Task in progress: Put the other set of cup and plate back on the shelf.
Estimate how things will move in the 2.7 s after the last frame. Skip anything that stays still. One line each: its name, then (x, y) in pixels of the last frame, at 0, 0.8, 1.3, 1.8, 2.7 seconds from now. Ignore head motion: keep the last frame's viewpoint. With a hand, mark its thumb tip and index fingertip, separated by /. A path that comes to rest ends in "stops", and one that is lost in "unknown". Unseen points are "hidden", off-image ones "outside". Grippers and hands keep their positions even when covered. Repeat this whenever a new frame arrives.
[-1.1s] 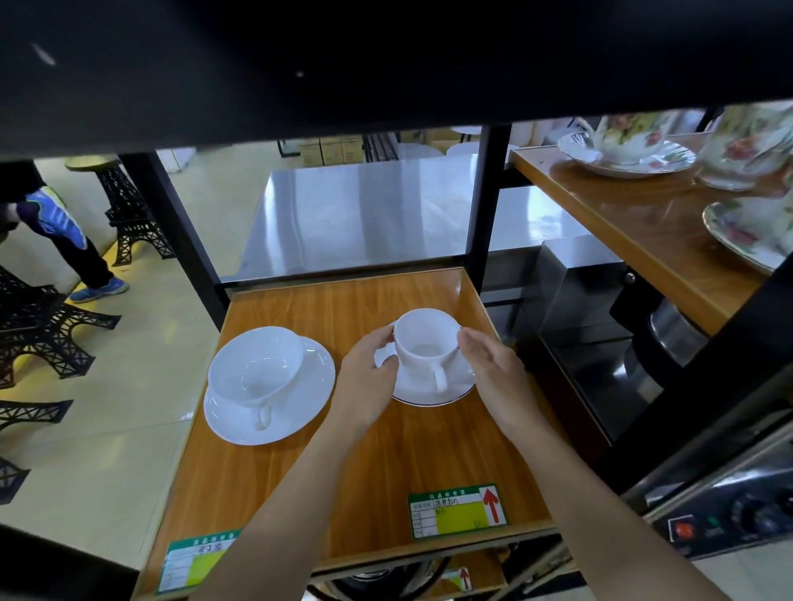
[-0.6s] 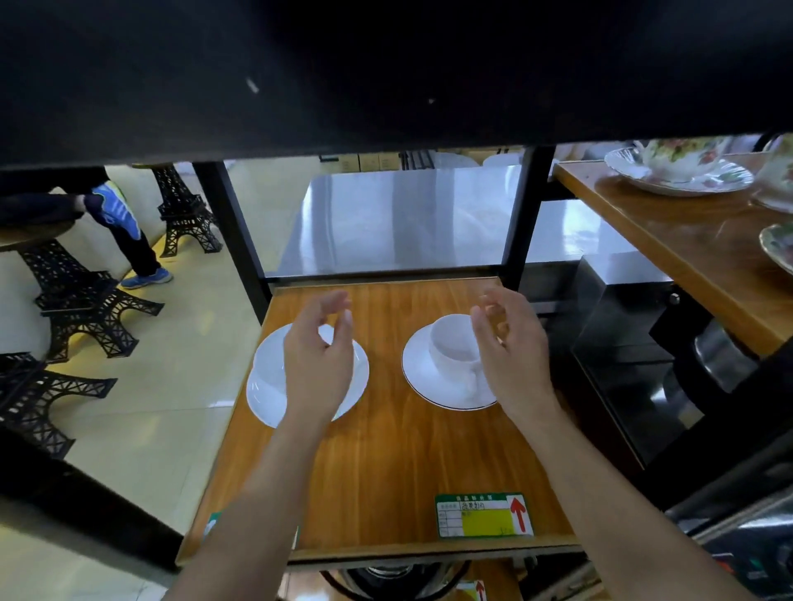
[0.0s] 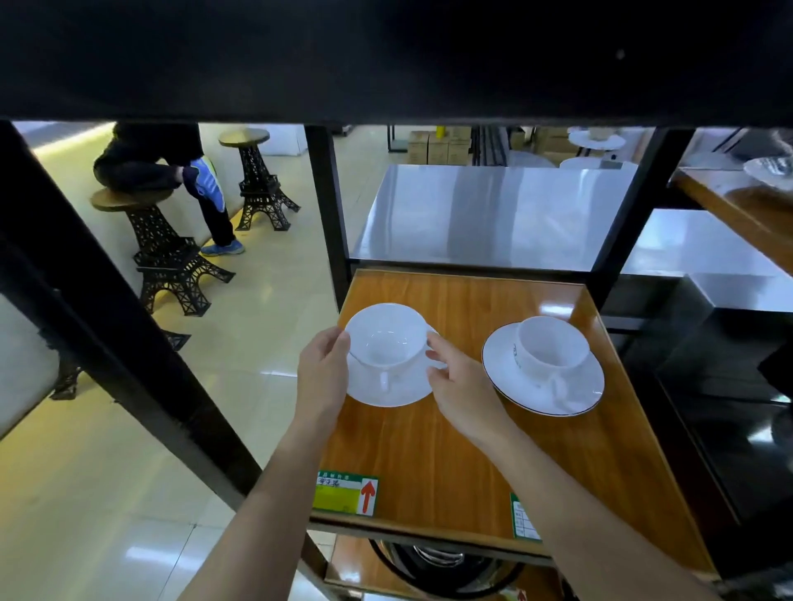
small white cup: (551, 351) (551, 351) (551, 351) (554, 349) (535, 346)
left hand: (345, 335)/(356, 327) (431, 322)/(430, 307) (504, 379)/(483, 377) (502, 384)/(497, 379) (482, 380)/(482, 375)
right hand: (425, 361)/(425, 322) (538, 320)/(540, 303) (608, 370)/(613, 370) (585, 374)/(591, 368) (567, 370)/(574, 365)

